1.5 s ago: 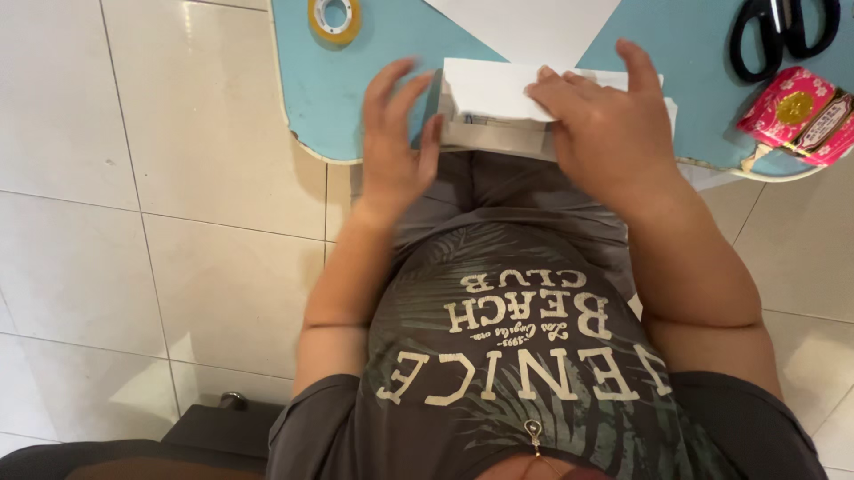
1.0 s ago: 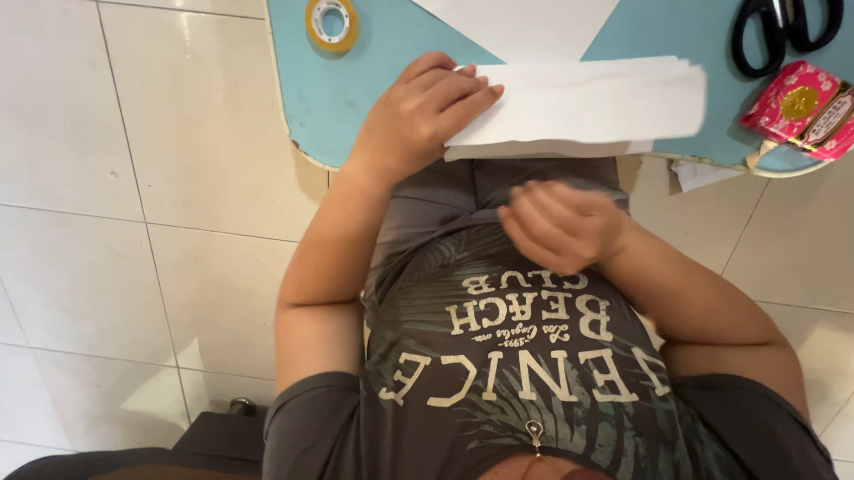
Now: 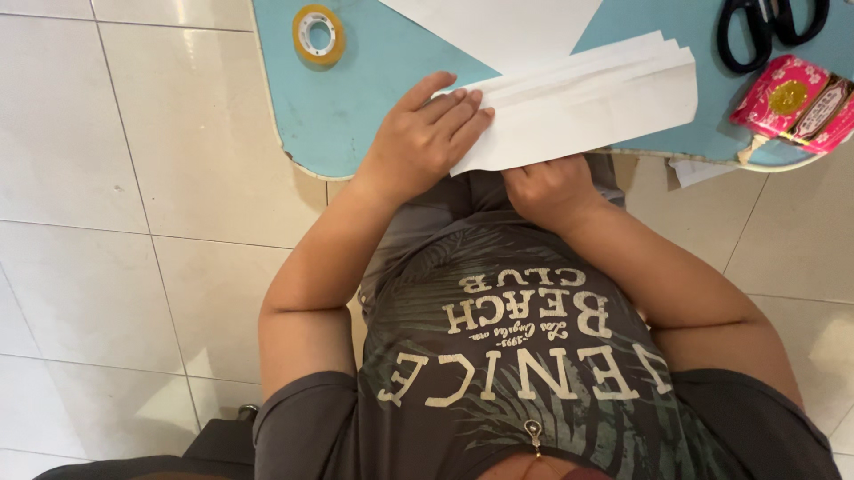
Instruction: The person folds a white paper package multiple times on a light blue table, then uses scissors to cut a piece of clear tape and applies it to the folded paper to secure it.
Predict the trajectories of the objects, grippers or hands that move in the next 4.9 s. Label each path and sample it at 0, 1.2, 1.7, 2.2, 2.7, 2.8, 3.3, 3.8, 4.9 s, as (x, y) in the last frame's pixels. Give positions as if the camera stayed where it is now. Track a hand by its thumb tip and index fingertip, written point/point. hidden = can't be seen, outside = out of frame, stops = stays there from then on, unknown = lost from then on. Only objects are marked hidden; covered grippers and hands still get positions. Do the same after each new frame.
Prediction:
white pleated wrapping paper: (574, 104) (577, 98) (581, 88) (537, 108) (564, 80) (574, 74) (571, 67) stops
left hand: (468, 124)/(481, 106) (456, 139)/(488, 99) (452, 139)/(485, 93) (453, 148)/(484, 97) (458, 138)/(486, 94) (462, 136)/(487, 90) (466, 131)/(486, 80) (465, 133)/(482, 87) (469, 130)/(482, 77)
right hand: (514, 159)/(501, 137) (514, 150)/(505, 126) (514, 132)/(507, 107) (523, 92)/(525, 91) (523, 139)/(521, 104) (521, 166)/(517, 116) (532, 115)/(514, 93) (522, 128)/(494, 80) (508, 133)/(492, 71)

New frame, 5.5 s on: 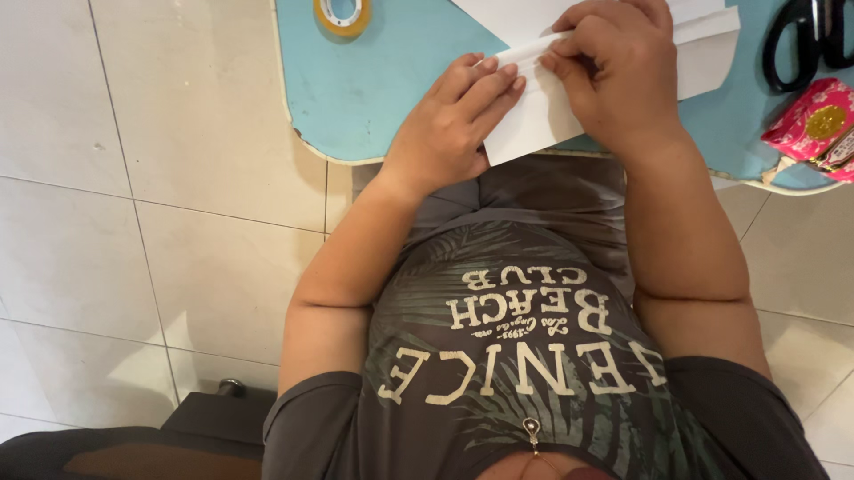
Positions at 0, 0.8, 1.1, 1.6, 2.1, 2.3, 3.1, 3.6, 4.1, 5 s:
white pleated wrapping paper: (567, 83) (608, 66) (606, 68) (603, 62) (604, 60) (601, 69) (585, 75) (583, 91) (600, 119) (618, 86)
left hand: (482, 135)/(518, 79) (506, 127)/(515, 87) (504, 129)/(515, 88) (501, 125)/(516, 78) (499, 135)/(451, 92) (506, 109)/(453, 79) (498, 116)/(464, 61) (512, 149)/(522, 82) (496, 152)/(533, 102) (512, 164)/(529, 89)
right hand: (561, 61)/(568, 64) (545, 127)/(522, 90) (545, 137)/(534, 84) (527, 118)/(527, 43) (512, 122)/(527, 41) (510, 126)/(529, 43) (513, 130)/(539, 45) (547, 162)/(594, 47) (614, 178)/(678, 62) (610, 152)/(633, 151)

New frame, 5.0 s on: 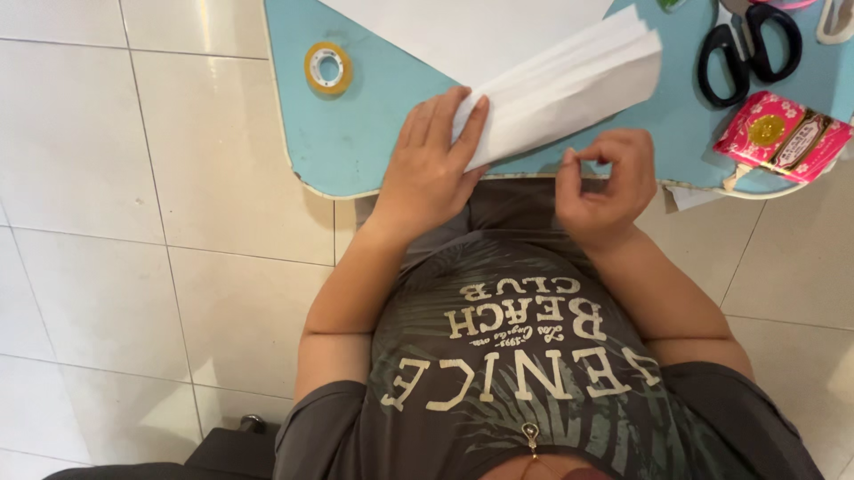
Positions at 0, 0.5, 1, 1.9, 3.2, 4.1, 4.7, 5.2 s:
white pleated wrapping paper: (560, 91) (527, 103) (517, 103) (494, 94) (456, 67) (482, 57) (487, 60) (488, 61)
left hand: (482, 168)/(483, 98) (487, 181)/(482, 112) (491, 173)/(479, 106) (450, 111)/(446, 87) (437, 110)/(456, 73) (436, 120)/(469, 81) (439, 124)/(472, 80) (439, 129)/(473, 82)
right hand: (568, 151)/(586, 146) (506, 154)/(510, 110) (510, 191)/(518, 108) (539, 52)/(518, 21) (519, 96)/(481, 67) (554, 22)/(567, 18) (580, 4)/outside (600, 8)/outside

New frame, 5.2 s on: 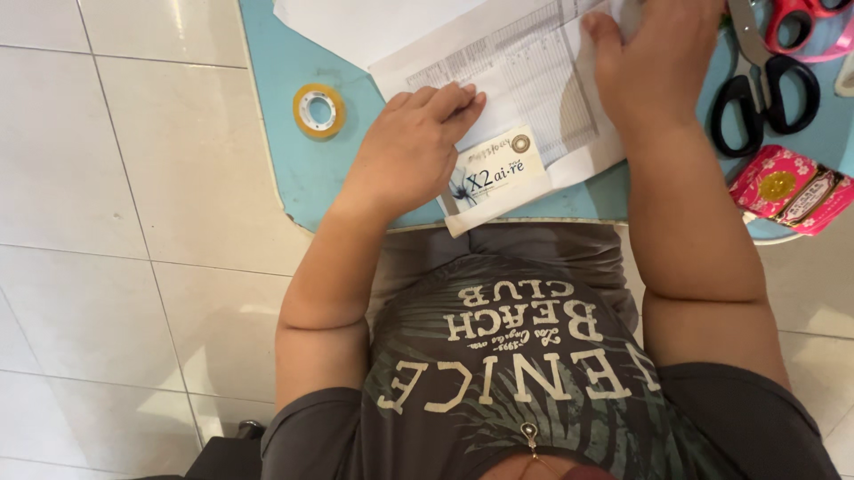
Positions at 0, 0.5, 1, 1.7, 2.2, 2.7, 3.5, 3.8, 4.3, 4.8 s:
white pleated wrapping paper: (514, 87) (510, 86) (528, 97) (525, 97) (517, 103) stops
yellowish roll of clear tape: (318, 111) (318, 111) (318, 111) (318, 111) (330, 115) (341, 119) (422, 226) (413, 208) (412, 168) (448, 183)
left hand: (447, 143)/(480, 98) (445, 152)/(482, 101) (472, 151)/(478, 104) (463, 146)/(469, 96) (389, 111)/(377, 73) (368, 113)/(319, 51) (441, 225)/(406, 117) (416, 198)/(418, 109) (379, 139)/(424, 114) (422, 149)/(444, 133)
right hand: (603, 27)/(622, 2) (564, 111)/(521, 71) (605, 76)/(590, 35) (693, 104)/(693, 76) (472, 77)/(458, 62) (539, 131)/(538, 107) (488, 158)/(477, 130) (501, 158)/(493, 131) (506, 161)/(496, 134) (463, 186)/(466, 154)

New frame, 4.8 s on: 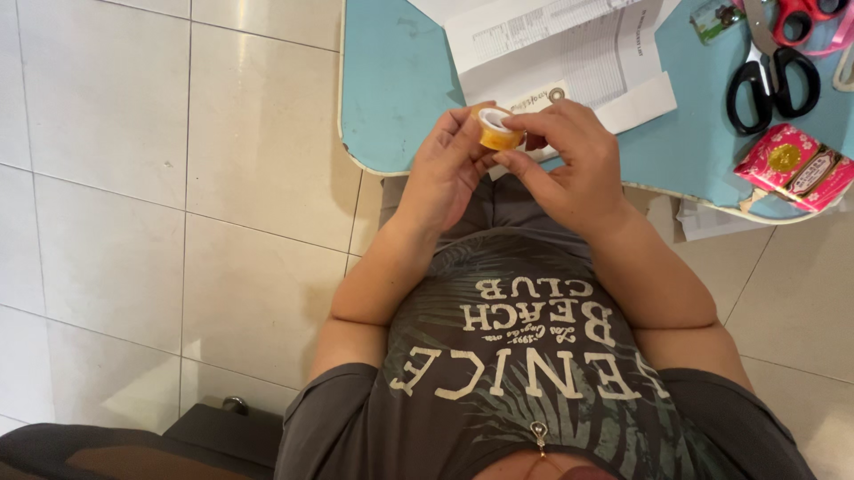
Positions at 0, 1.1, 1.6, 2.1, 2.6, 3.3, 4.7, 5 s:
yellowish roll of clear tape: (498, 128) (529, 163) (534, 152) (542, 153) (539, 157) (545, 162) (529, 161) (529, 162)
left hand: (465, 117)/(486, 108) (527, 195)/(525, 133) (532, 184)/(519, 124) (528, 172)/(533, 145) (534, 180)/(528, 164) (519, 183)/(541, 163) (510, 168)/(501, 150) (516, 168)/(504, 158)
right hand: (501, 152)/(510, 119) (531, 185)/(530, 167) (551, 161)/(539, 158) (567, 142)/(538, 150) (559, 146)/(549, 160) (561, 155)/(537, 149) (562, 154)/(533, 156) (542, 163)/(529, 167)

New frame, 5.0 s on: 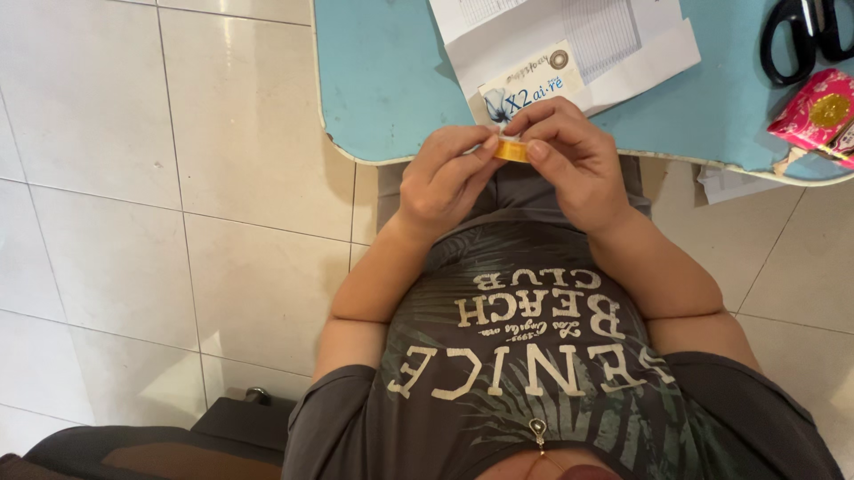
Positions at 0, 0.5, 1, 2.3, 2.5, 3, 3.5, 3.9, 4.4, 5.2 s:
yellowish roll of clear tape: (514, 148) (511, 150) (518, 149) (517, 155) (517, 154) (514, 155) (516, 154) (518, 160) (502, 162) (515, 163)
left hand: (504, 151)/(489, 143) (507, 159)/(489, 150) (510, 162)/(490, 134) (522, 175)/(500, 155) (518, 173)/(500, 156) (515, 176)/(500, 155) (511, 182)/(502, 162) (516, 187)/(510, 165) (507, 190)/(500, 166) (521, 194)/(509, 172)
right hand: (532, 145)/(519, 149) (517, 157)/(512, 144) (525, 157)/(547, 139) (528, 157)/(536, 142) (528, 157)/(537, 139) (528, 153)/(533, 147) (526, 173)/(551, 135) (521, 173)/(539, 148) (514, 167)/(527, 163) (541, 175)/(546, 156)

